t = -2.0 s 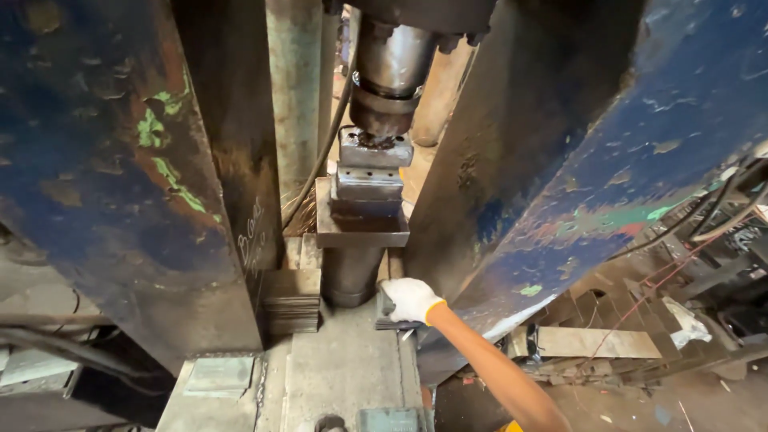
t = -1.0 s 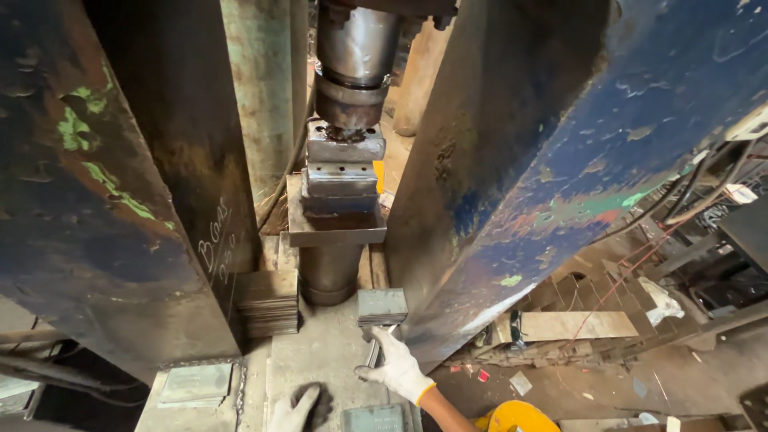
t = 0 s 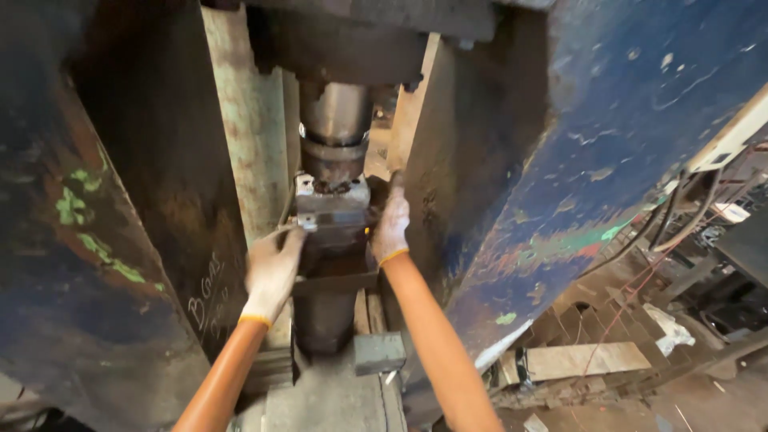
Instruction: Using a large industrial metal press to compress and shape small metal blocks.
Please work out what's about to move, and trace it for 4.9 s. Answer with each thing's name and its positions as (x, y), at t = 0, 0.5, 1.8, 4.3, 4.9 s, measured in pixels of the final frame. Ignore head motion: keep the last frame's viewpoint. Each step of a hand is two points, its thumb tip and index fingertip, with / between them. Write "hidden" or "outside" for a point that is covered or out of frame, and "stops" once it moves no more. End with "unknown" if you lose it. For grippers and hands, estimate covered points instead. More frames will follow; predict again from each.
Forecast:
right hand: (401, 178)/(381, 190) (367, 223)/(371, 222) (639, 216)/(657, 198) (644, 220)/(649, 213) (639, 220)/(651, 213)

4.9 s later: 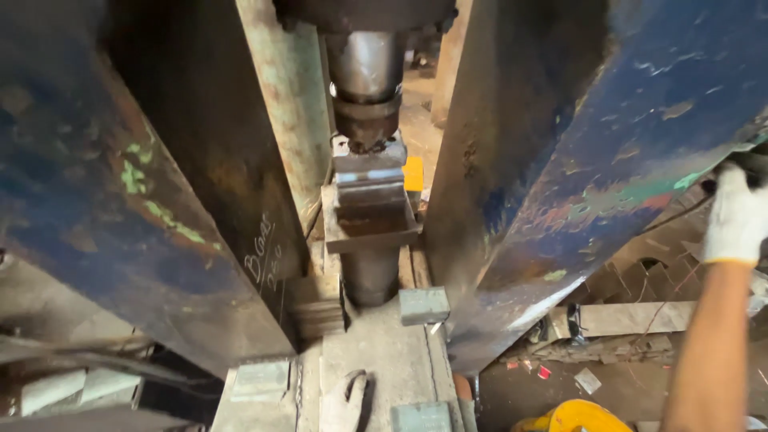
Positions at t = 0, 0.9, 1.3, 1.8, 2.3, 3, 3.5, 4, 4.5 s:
small rectangular metal plate: (368, 178) (388, 256) (425, 416) (415, 422) stops
small rectangular metal plate: (424, 301) (424, 301) (424, 301) (424, 301) (402, 304) (413, 344) (401, 311) (397, 179) (370, 179)
left hand: (358, 377)/(357, 369) (370, 265)/(353, 241) (393, 427)/(385, 419) outside/(384, 429) (361, 415)/(367, 410) (361, 418)/(367, 412) (378, 329)/(389, 326) (372, 190)/(380, 195) (349, 201)/(335, 177)
right hand: (705, 169)/(722, 160) (418, 264)/(428, 244) (460, 403)/(460, 394) (433, 407)/(455, 413) (409, 321)/(399, 291) (406, 366)/(407, 334) (399, 329)/(409, 277) (456, 154)/(441, 153) (420, 158)/(416, 151)

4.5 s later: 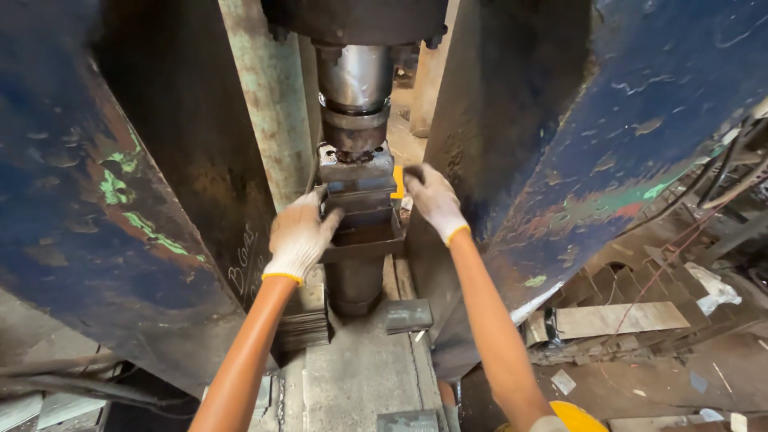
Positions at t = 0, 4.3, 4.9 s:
left hand: (337, 208)/(323, 184) (341, 390)/(342, 382) (343, 212)/(308, 181)
right hand: (407, 164)/(403, 157) (682, 219)/(673, 244) (381, 205)/(395, 177)

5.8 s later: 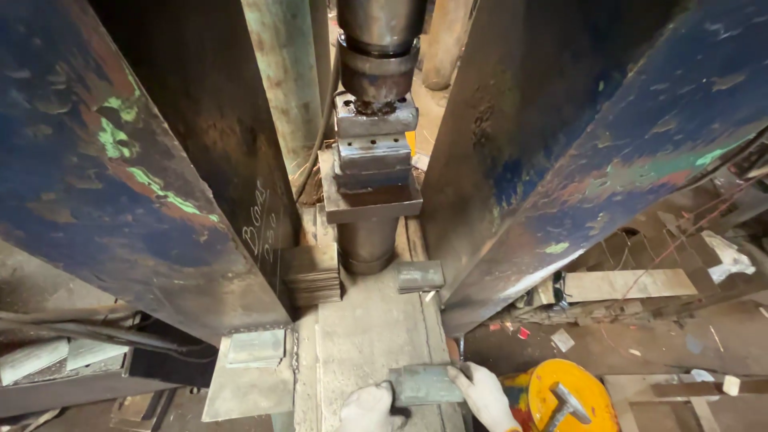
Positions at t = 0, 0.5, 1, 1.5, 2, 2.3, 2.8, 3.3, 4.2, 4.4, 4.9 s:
small rectangular metal plate: (420, 275) (417, 278) (413, 284) (419, 313) (430, 199) (408, 144) (384, 147) (382, 141) (380, 155) stops
left hand: (404, 419)/(391, 394) (387, 421)/(386, 399) (371, 399)/(374, 392) (364, 355)/(370, 351) (406, 205)/(413, 208) (371, 161)/(372, 162) (356, 165)/(342, 150) (350, 157)/(341, 152) (375, 382)/(375, 369) stops
right hand: (450, 370)/(454, 371) (417, 290)/(410, 261) (415, 312)/(418, 271) (406, 330)/(410, 306) (467, 191)/(464, 175) (453, 125)/(459, 110) (418, 152)/(419, 147) (411, 155)/(422, 146) (754, 172)/outside (742, 166)/(766, 148) (745, 170)/(755, 150)

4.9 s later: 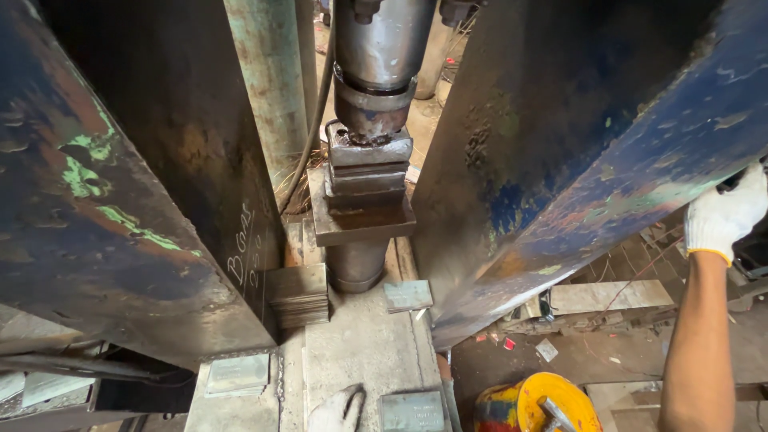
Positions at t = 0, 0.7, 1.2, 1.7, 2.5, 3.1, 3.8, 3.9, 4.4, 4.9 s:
small rectangular metal plate: (368, 170) (368, 170) (368, 170) (368, 170) (368, 170) (401, 334) (414, 404) stops
small rectangular metal plate: (408, 295) (408, 295) (408, 295) (408, 295) (408, 295) (408, 295) (408, 295) (408, 295) (400, 294) (408, 323)
left hand: (360, 398)/(359, 384) (360, 397)/(358, 383) (358, 398)/(358, 384) (360, 397)/(359, 384) (347, 190)/(311, 159) (377, 323)/(373, 322) (386, 430)/(371, 413) outside/(371, 413) (351, 421)/(355, 410) (347, 417)/(353, 409)
right hand: (721, 183)/(730, 164) (720, 182)/(730, 168) (693, 176)/(731, 161) (678, 179)/(731, 171) (413, 197)/(432, 162) (431, 322)/(437, 306) (429, 365)/(437, 353) (423, 334)/(424, 315) (406, 314)/(395, 281) (400, 343)/(399, 312)

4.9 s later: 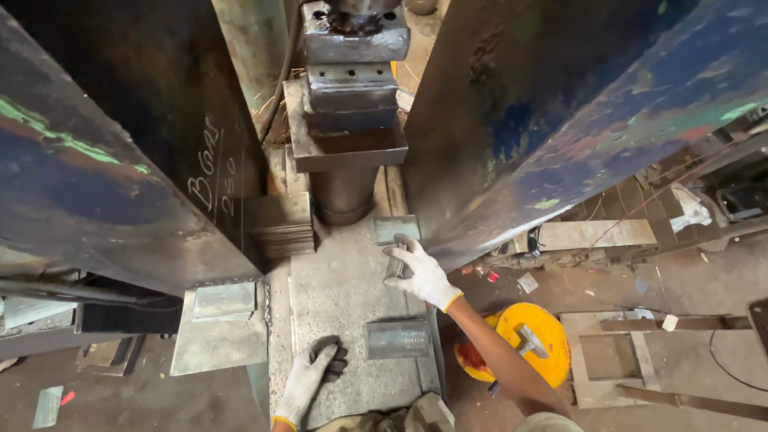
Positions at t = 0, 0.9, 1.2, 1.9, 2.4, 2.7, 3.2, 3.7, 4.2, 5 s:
small rectangular metal plate: (397, 260) (394, 89) (363, 73) (358, 84) (365, 85) stops
left hand: (333, 346)/(339, 338) (360, 92)/(366, 95) (324, 98)/(306, 75) (324, 84)/(312, 82) (331, 294)/(331, 286) (335, 320)/(334, 308) stops
right hand: (389, 279)/(389, 249) (473, 45)/(455, 44) (442, 23)/(417, 8) (395, 86)/(409, 76) (656, 145)/(666, 138) outside (749, 115)/outside (754, 127)/outside (756, 126)/outside (767, 102)/outside

